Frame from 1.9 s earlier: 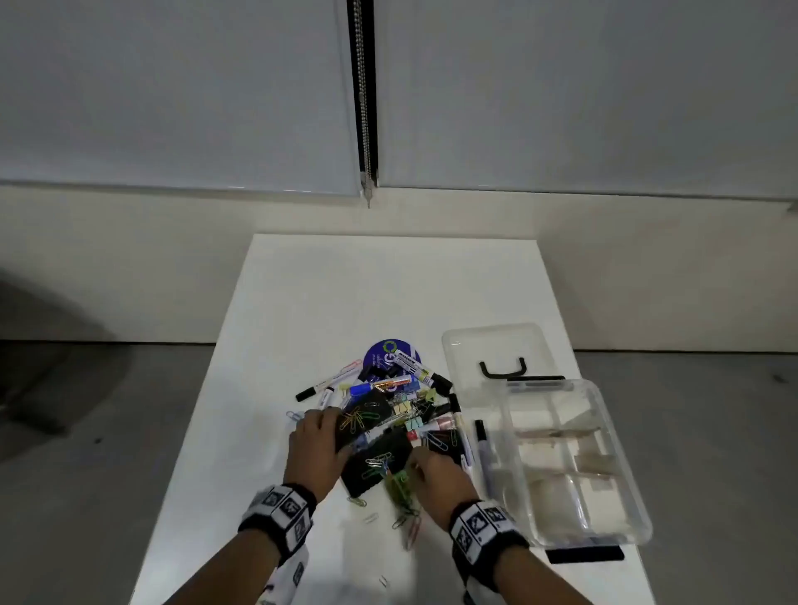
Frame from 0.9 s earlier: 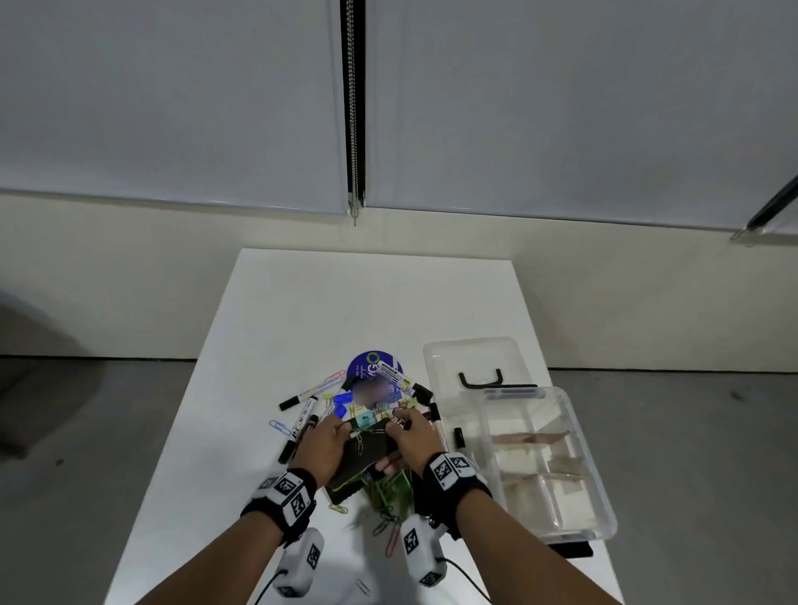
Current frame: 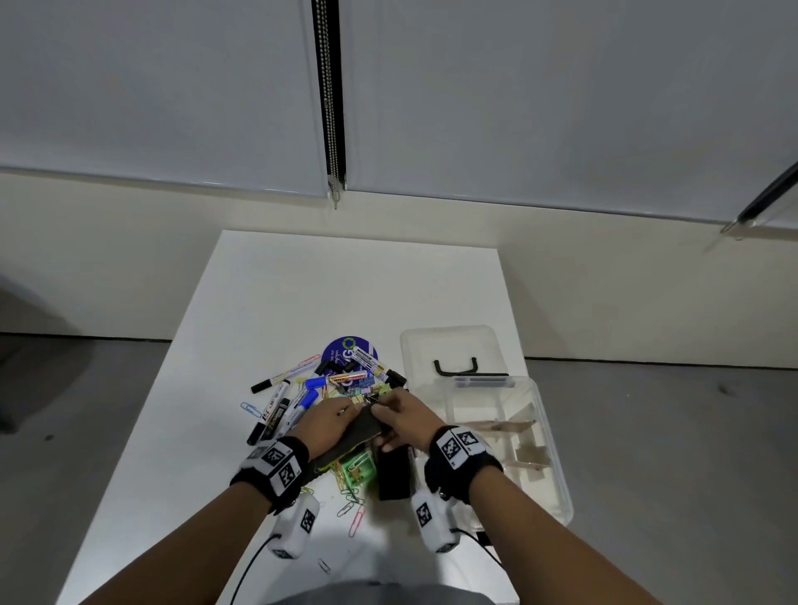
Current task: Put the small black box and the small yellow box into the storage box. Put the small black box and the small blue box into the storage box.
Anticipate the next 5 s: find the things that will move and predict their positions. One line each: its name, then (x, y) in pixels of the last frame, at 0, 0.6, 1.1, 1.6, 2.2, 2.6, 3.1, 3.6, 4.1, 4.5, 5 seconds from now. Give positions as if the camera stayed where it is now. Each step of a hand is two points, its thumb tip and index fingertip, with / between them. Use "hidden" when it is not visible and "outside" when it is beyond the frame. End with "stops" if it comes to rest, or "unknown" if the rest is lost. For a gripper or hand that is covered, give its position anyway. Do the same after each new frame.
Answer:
yellow and black box: (350, 438) (489, 403) (474, 418) (480, 411) (480, 411) (480, 411) (480, 411) hidden hidden hidden hidden
black box with purple and orange label: (394, 473) hidden hidden (399, 470) (384, 451) (390, 437) (446, 388) (476, 414) (470, 409) (479, 411) (479, 411)
blue and black box: (334, 449) (334, 449) (334, 449) (334, 449) (334, 449) (334, 449) (334, 449) (334, 449) (337, 444) (340, 440) (341, 416)
left hand: (358, 404)/(353, 425) (464, 402)/(451, 409) (459, 398)/(446, 409) (390, 463)/(396, 422) (374, 427)/(387, 423) (389, 421)/(394, 426) (447, 393)/(436, 388) (460, 403)/(450, 409) (372, 413)/(378, 409) (323, 471)/(321, 433) (336, 419)/(339, 413)
right hand: (370, 412)/(378, 407) (515, 401)/(500, 395) (498, 417)/(480, 412) (414, 445)/(411, 447) (381, 482)/(406, 453) (397, 454)/(411, 440) (467, 395)/(469, 389) (489, 410)/(484, 403) (487, 412)/(485, 415) (377, 432)/(372, 428) (356, 422)/(360, 408)

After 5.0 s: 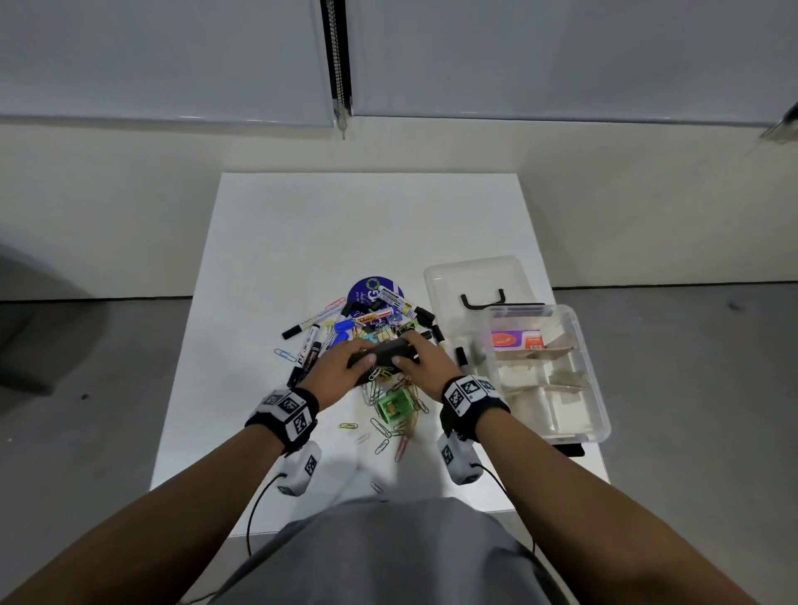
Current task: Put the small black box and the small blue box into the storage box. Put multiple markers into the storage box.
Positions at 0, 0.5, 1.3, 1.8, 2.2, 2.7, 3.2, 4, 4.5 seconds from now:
blue and black box: (382, 354) (393, 358) (421, 352) (531, 326) (505, 331) (497, 338) (517, 334) stops
bunch of white markers with black caps: (476, 383) (476, 383) (476, 383) (476, 383) (476, 383) (476, 383) (441, 350) (441, 316) (528, 375)
teal marker: (379, 341) (379, 341) (379, 341) (379, 341) (379, 341) (379, 341) (379, 341) (379, 341) (397, 326)
left hand: (376, 357)/(377, 352) (378, 375)/(386, 350) (407, 372)/(412, 349) (511, 317)/(508, 301) (496, 326)/(488, 307) (447, 330)/(445, 326) (370, 354)/(369, 332) (372, 354)/(369, 337) (387, 335)/(389, 317)
right hand: (397, 358)/(398, 345) (409, 360)/(411, 348) (449, 354)/(452, 345) (547, 318)/(536, 311) (552, 344)/(540, 335) (518, 317)/(508, 320) (434, 371)/(459, 349) (445, 336)/(452, 330) (558, 367)/(538, 360)

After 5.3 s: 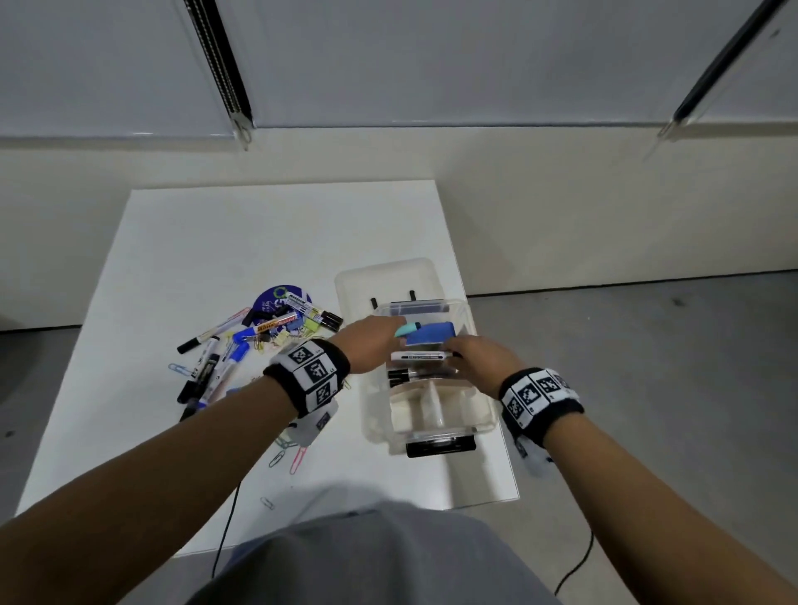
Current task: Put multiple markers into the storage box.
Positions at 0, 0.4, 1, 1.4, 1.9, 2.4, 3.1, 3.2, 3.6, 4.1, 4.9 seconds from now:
bunch of white markers with black caps: (419, 362) (412, 361) (401, 361) (401, 361) (401, 361) hidden hidden hidden hidden hidden hidden
teal marker: (405, 329) (444, 351) (415, 363) (397, 371) hidden hidden hidden hidden hidden hidden hidden
pair of white markers with black caps: (313, 312) (313, 312) (313, 312) (296, 303) (309, 304) (309, 288) (395, 364) (402, 365) hidden hidden hidden
bunch of black and red markers: (297, 366) (297, 366) (297, 366) (297, 366) (296, 366) (274, 343) (373, 325) (384, 335) (429, 348) (409, 358) hidden
bunch of black and white markers: (201, 373) (201, 373) (201, 373) (201, 373) (201, 373) (201, 373) (201, 373) (201, 373) (201, 373) (200, 367) (198, 357)
left hand: (404, 337)/(401, 338) (424, 359)/(434, 351) (300, 358)/(297, 347) (267, 357)/(264, 342) (291, 384)/(292, 353) (264, 366)/(265, 361) (361, 341)/(356, 338) (369, 347)/(366, 342) (404, 365)/(426, 348) (241, 340)/(233, 324) (203, 355)/(198, 353)
right hand: (447, 357)/(443, 356) (474, 348)/(472, 336) (448, 350)/(453, 316) (301, 328)/(300, 308) (310, 324)/(320, 306) (317, 307)/(324, 293) (413, 355)/(408, 355) (446, 340)/(442, 333) (458, 358)/(454, 325) (324, 329)/(309, 310) (265, 329)/(251, 307)

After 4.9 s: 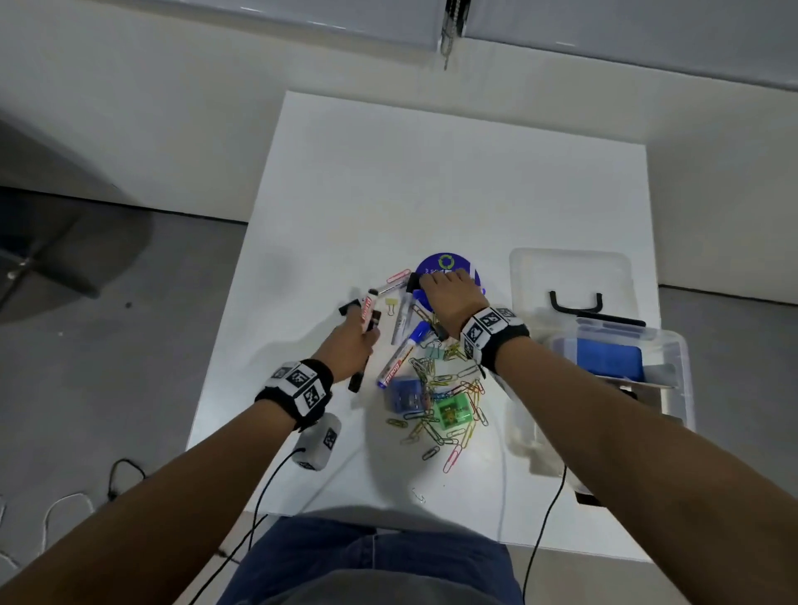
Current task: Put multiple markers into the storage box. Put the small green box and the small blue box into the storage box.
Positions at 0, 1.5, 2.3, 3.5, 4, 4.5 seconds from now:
bunch of blue-capped markers: (424, 303) (602, 393) (592, 400) stops
bunch of black and white markers: (367, 327) (600, 333) (643, 387) (609, 394) (596, 382) (596, 382)
small green box: (453, 410) (453, 410) (453, 410) (453, 410) (453, 410) (435, 390)
small translucent blue box: (405, 395) (405, 395) (405, 395) (405, 395) (420, 400) (430, 365)
left hand: (377, 329)/(367, 322) (605, 365)/(600, 360) (669, 411)/(658, 399) (638, 389)/(632, 392) (420, 425)/(423, 373) (433, 370)/(427, 361)
right hand: (441, 312)/(426, 280) (644, 415)/(640, 402) (708, 402)/(691, 382) (668, 408)/(691, 378) (524, 417)/(518, 378) (449, 414)/(451, 386)

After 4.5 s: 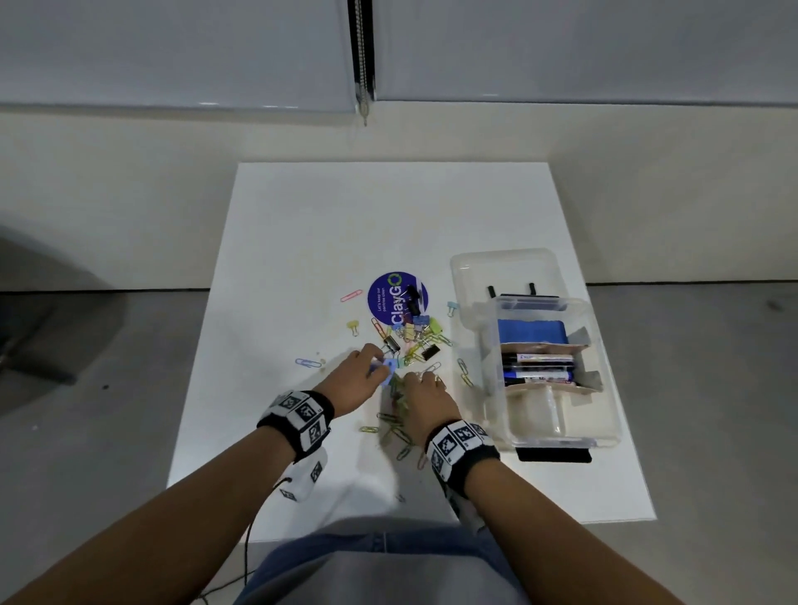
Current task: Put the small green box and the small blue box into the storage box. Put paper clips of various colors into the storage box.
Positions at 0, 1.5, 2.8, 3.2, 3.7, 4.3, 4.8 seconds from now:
small green box: (400, 393) (537, 329) stops
small translucent blue box: (388, 367) (509, 327) stops
bunch of pale binder clips: (401, 336) (405, 333) (405, 330) (394, 334) (474, 334) (519, 367) hidden
bunch of black and yellow binder clips: (430, 351) (432, 337) (432, 321) (434, 332) (502, 329) (531, 413) (531, 413)
left hand: (388, 368)/(384, 362) (398, 352)/(397, 337) (407, 341)/(406, 320) (399, 341)/(394, 327) (485, 346)/(478, 330) (507, 376)/(520, 365) (402, 377)/(395, 361)
right hand: (411, 407)/(411, 384) (428, 357)/(429, 337) (444, 329)/(432, 312) (437, 344)/(443, 328) (497, 324)/(491, 323) (542, 378)/(529, 375) (425, 314)/(429, 301)

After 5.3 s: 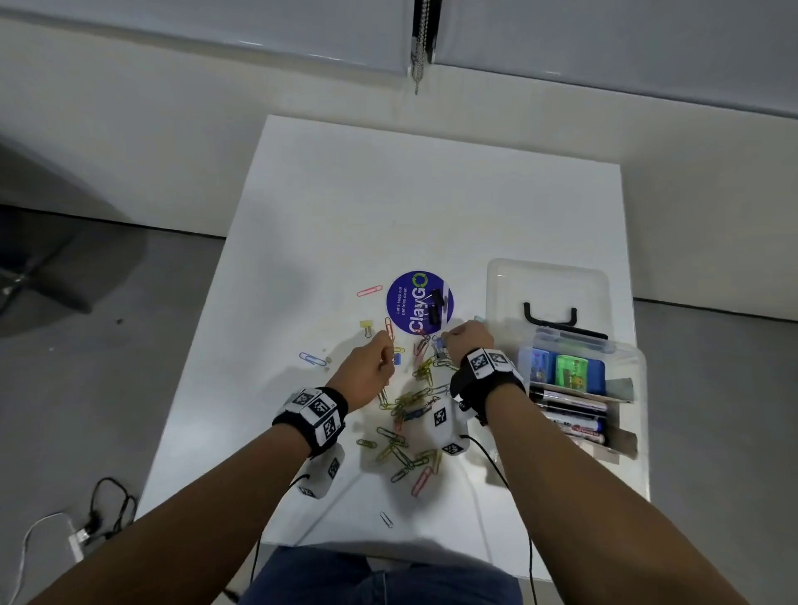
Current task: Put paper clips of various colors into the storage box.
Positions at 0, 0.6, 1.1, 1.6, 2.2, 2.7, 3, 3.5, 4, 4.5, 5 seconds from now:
bunch of black binder clips: (435, 306) (429, 302) (445, 312) (571, 447) hidden hidden hidden hidden hidden (538, 463) hidden
small blue binder clip: (397, 358) (393, 355) (413, 337) (559, 438) hidden hidden hidden hidden hidden hidden hidden
light blue binder clip: (479, 323) (479, 323) (479, 323) (479, 323) (479, 323) (480, 321) (480, 320) (480, 318) (459, 326) (554, 429) hidden
left hand: (385, 366)/(388, 363) (396, 365)/(395, 352) (409, 341)/(413, 339) (561, 452)/(563, 431) (459, 357)/(470, 346) (446, 352)/(441, 342) (429, 357)/(435, 344) (420, 353)/(426, 344) (422, 357)/(424, 355) (542, 442)/(536, 434) (436, 366)/(441, 358)
right hand: (446, 335)/(451, 344) (418, 314)/(430, 278) (442, 324)/(446, 303) (577, 460)/(555, 441) (542, 369)/(521, 355) (467, 327)/(481, 306) (461, 333)/(472, 316) (462, 338)/(478, 321) (458, 350)/(460, 333) (556, 444)/(555, 439) (521, 411)/(504, 392)

